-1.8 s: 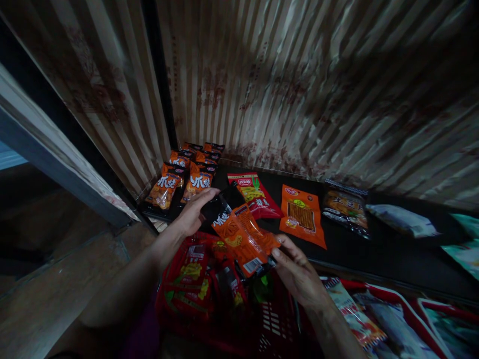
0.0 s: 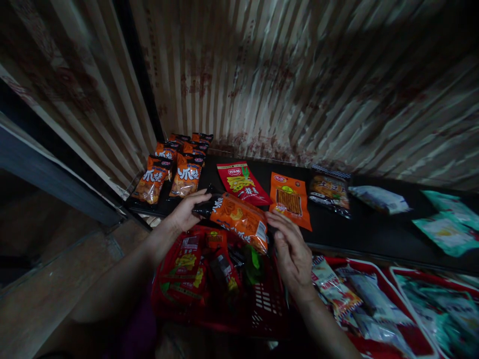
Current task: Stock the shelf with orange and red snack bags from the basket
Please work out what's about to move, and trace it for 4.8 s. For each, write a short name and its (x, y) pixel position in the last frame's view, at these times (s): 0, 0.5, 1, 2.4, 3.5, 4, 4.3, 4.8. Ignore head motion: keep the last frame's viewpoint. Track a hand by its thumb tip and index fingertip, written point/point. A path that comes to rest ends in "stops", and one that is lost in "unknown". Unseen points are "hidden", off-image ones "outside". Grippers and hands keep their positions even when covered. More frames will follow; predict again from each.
orange and black snack bag: (235, 218) (228, 227) (243, 220) (241, 225) (255, 226) (257, 225) (259, 225) (262, 223)
left hand: (212, 197)/(213, 193) (211, 200)/(212, 194) (209, 187)/(213, 191) (233, 232)/(236, 214) (228, 236)/(227, 228) (235, 239)/(234, 231) (234, 237)/(235, 240) (235, 243)/(243, 241)
right hand: (275, 235)/(266, 220) (240, 292)/(242, 236) (268, 236)/(259, 219) (279, 213)/(272, 207) (287, 210)/(288, 212) (288, 210)/(290, 213) (289, 211)/(292, 213) (289, 203)/(277, 200)

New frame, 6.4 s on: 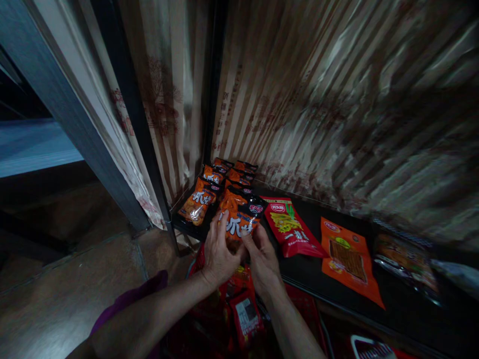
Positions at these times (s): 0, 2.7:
orange and black snack bag: (238, 221) (236, 207)
left hand: (241, 240)/(226, 211) (237, 219)/(223, 198)
right hand: (243, 230)/(246, 218) (264, 189)/(255, 188)

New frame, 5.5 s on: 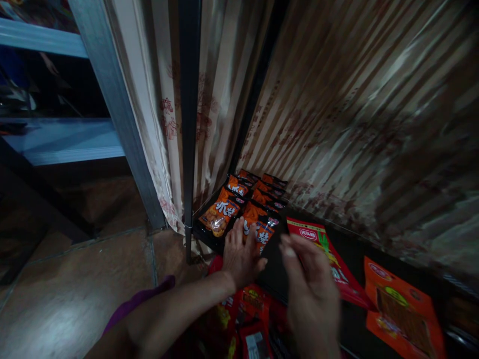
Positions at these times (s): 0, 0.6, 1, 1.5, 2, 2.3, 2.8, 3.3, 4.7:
orange and black snack bag: (258, 226) (256, 210) (256, 210) (256, 210) (256, 210) (256, 210) (256, 210) (256, 210) (265, 216)
left hand: (261, 261)/(253, 224) (224, 231)/(216, 204) (220, 228)/(214, 201) (224, 223)/(213, 202) (223, 216)/(214, 198) (224, 214)/(216, 195) (224, 212)/(213, 194) (222, 211)/(212, 194) (248, 246)/(253, 225)

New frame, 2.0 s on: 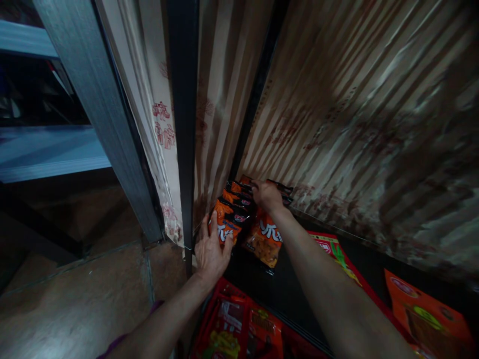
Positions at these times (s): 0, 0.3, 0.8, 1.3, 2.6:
orange and black snack bag: (266, 237) (266, 237) (266, 237) (266, 237) (279, 240)
left hand: (227, 234)/(215, 212) (228, 232)/(217, 210) (227, 229)/(214, 207) (226, 228)/(213, 209) (258, 269)/(263, 244)
right hand: (254, 189)/(250, 184) (251, 190)/(247, 186) (254, 210)/(253, 198) (226, 262)/(232, 242) (272, 248)/(288, 238)

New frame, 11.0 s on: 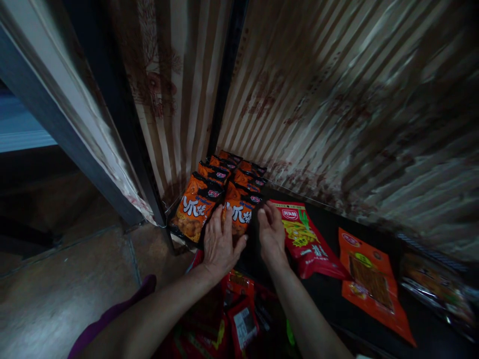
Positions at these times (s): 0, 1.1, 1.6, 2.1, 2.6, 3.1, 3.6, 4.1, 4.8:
orange and black snack bag: (239, 212) (233, 222) stops
orange and black snack bag: (195, 207) (198, 207) (199, 207) (197, 201) (197, 198) (197, 199) (200, 196) (198, 193) (195, 199)
left hand: (242, 235)/(230, 208) (203, 240)/(208, 217) (192, 239)/(188, 217) (196, 232)/(188, 212) (193, 223)/(186, 205) (198, 220)/(183, 199) (200, 213)/(189, 193) (202, 211)/(187, 192) (216, 239)/(209, 214)
right hand: (261, 209)/(266, 202) (250, 234)/(262, 220) (196, 241)/(201, 217) (196, 219)/(199, 197) (198, 221)/(193, 210) (224, 175)/(223, 166) (226, 173)/(225, 171) (227, 173)/(227, 165) (269, 263)/(263, 246)

